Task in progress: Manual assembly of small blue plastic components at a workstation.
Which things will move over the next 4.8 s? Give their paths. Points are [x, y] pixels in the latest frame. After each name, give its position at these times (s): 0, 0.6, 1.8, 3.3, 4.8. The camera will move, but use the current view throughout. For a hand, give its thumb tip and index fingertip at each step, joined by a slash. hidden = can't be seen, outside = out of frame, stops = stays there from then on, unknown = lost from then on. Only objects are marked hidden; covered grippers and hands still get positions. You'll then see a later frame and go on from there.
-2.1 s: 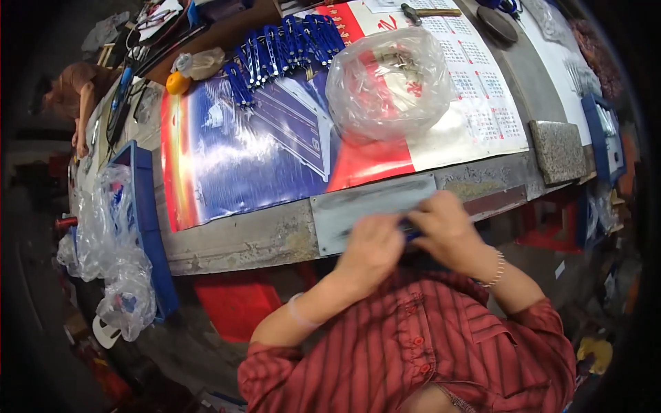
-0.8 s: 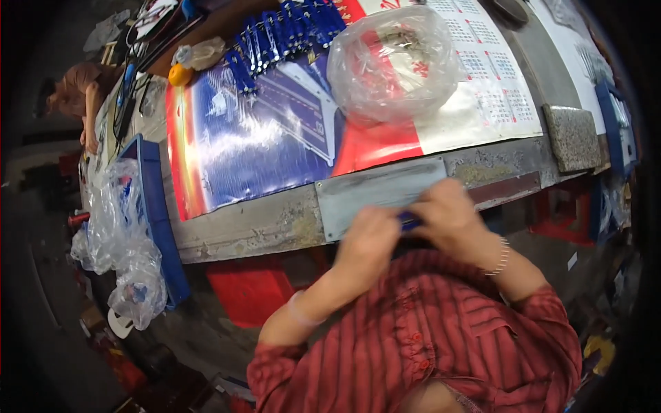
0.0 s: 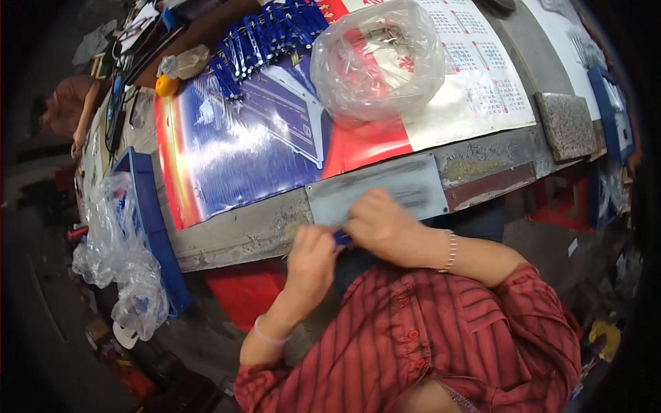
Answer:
blue plastic clip assembly with metal pin: [341, 237] [351, 242] [436, 257] [442, 258] [438, 267]
left hand: [349, 248]/[348, 242] [348, 250]/[343, 252] [439, 279]/[441, 275] [444, 282]/[446, 276] [436, 278]/[435, 276]
right hand: [376, 239]/[371, 227] [376, 244]/[364, 228] [434, 253]/[440, 253] [438, 260]/[442, 250] [441, 273]/[436, 260]

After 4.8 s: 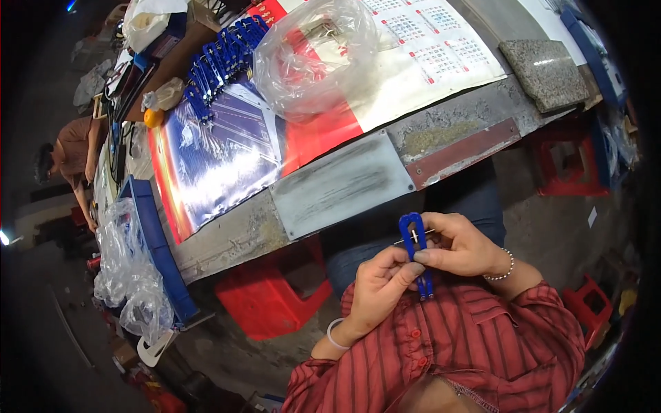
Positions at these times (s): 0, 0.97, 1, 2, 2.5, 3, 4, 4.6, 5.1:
blue plastic clip assembly with metal pin: [417, 251] [406, 247] [411, 248] [406, 249] [404, 259] [392, 256] [415, 238] [425, 231] [426, 229]
left hand: [416, 264]/[417, 262] [406, 245]/[404, 230] [409, 245]/[407, 229] [396, 261]/[397, 235] [398, 263]/[394, 251] [381, 249]/[375, 240] [409, 240]/[407, 225] [416, 241]/[415, 221] [421, 241]/[420, 221]
right hand: [418, 256]/[414, 243] [411, 264]/[410, 240] [412, 262]/[410, 239] [400, 273]/[399, 240] [427, 243]/[421, 231] [394, 298]/[403, 213] [418, 249]/[423, 239] [427, 237]/[426, 229] [429, 232]/[427, 228]

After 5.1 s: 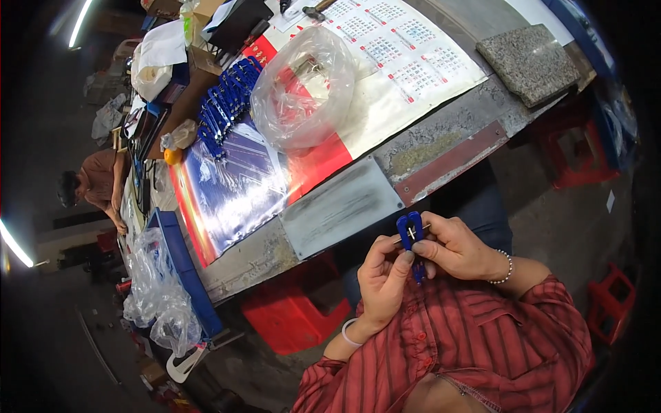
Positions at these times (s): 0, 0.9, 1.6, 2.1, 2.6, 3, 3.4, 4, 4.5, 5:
blue plastic clip assembly with metal pin: [414, 243] [408, 252] [399, 258] [399, 255] [395, 247] [395, 253] [398, 253] [397, 253] [392, 250] [408, 242]
left hand: [410, 255]/[407, 236] [401, 260]/[400, 250] [397, 257]/[395, 249] [394, 237]/[395, 252] [392, 240]/[393, 242] [383, 238]/[389, 250] [393, 243]/[395, 250] [397, 248]/[402, 242] [399, 251]/[395, 231] [407, 248]/[403, 243]
right hand: [415, 246]/[416, 242] [413, 262]/[411, 254] [404, 300]/[413, 291] [400, 302]/[409, 297] [397, 290]/[401, 291] [395, 294]/[396, 291] [396, 292]/[397, 286] [395, 290]/[398, 284] [401, 277]/[406, 268] [412, 264]/[418, 262]

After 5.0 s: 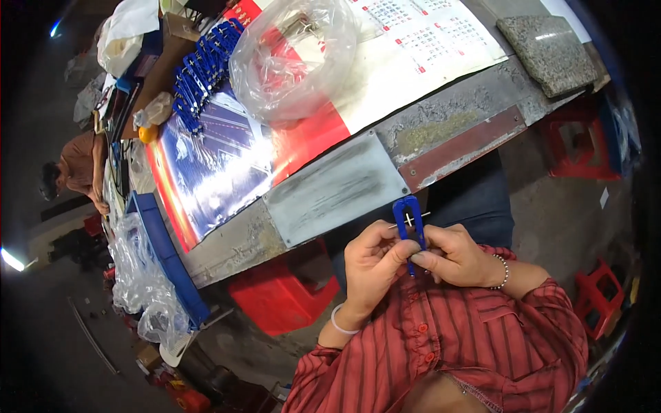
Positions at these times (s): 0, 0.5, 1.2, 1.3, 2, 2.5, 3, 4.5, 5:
blue plastic clip assembly with metal pin: [412, 232] [413, 221] [404, 213] [400, 213] [373, 205] [349, 190] [284, 173] [442, 142] [424, 157]
left hand: [411, 240]/[406, 233] [416, 227]/[410, 221] [406, 222]/[403, 212] [402, 223]/[399, 212] [375, 213]/[375, 201] [347, 198]/[348, 186] [277, 183]/[279, 168] [440, 145]/[438, 137] [420, 160]/[416, 151]
right hand: [415, 257]/[421, 254] [420, 250]/[425, 248] [413, 242]/[417, 240] [408, 243]/[415, 243] [382, 237]/[385, 236] [362, 210]/[366, 204] [299, 187]/[305, 182] [451, 157]/[450, 159] [434, 169]/[440, 174]

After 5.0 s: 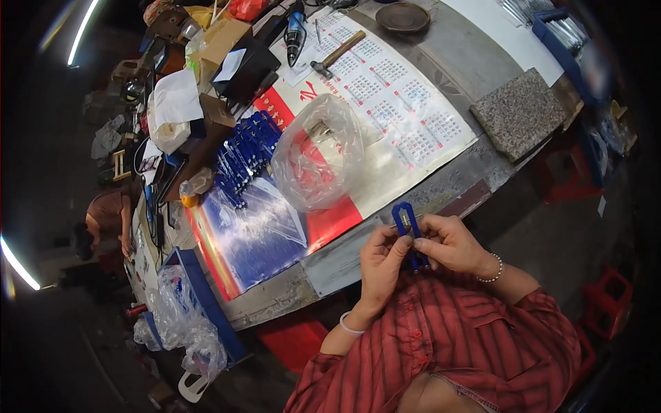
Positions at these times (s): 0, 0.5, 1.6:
blue plastic clip assembly with metal pin: [410, 234] [404, 236] [389, 235]
left hand: [407, 237]/[405, 231] [402, 239]/[400, 233] [387, 239]/[385, 233]
right hand: [416, 242]/[421, 244] [411, 243]/[414, 246] [395, 244]/[397, 244]

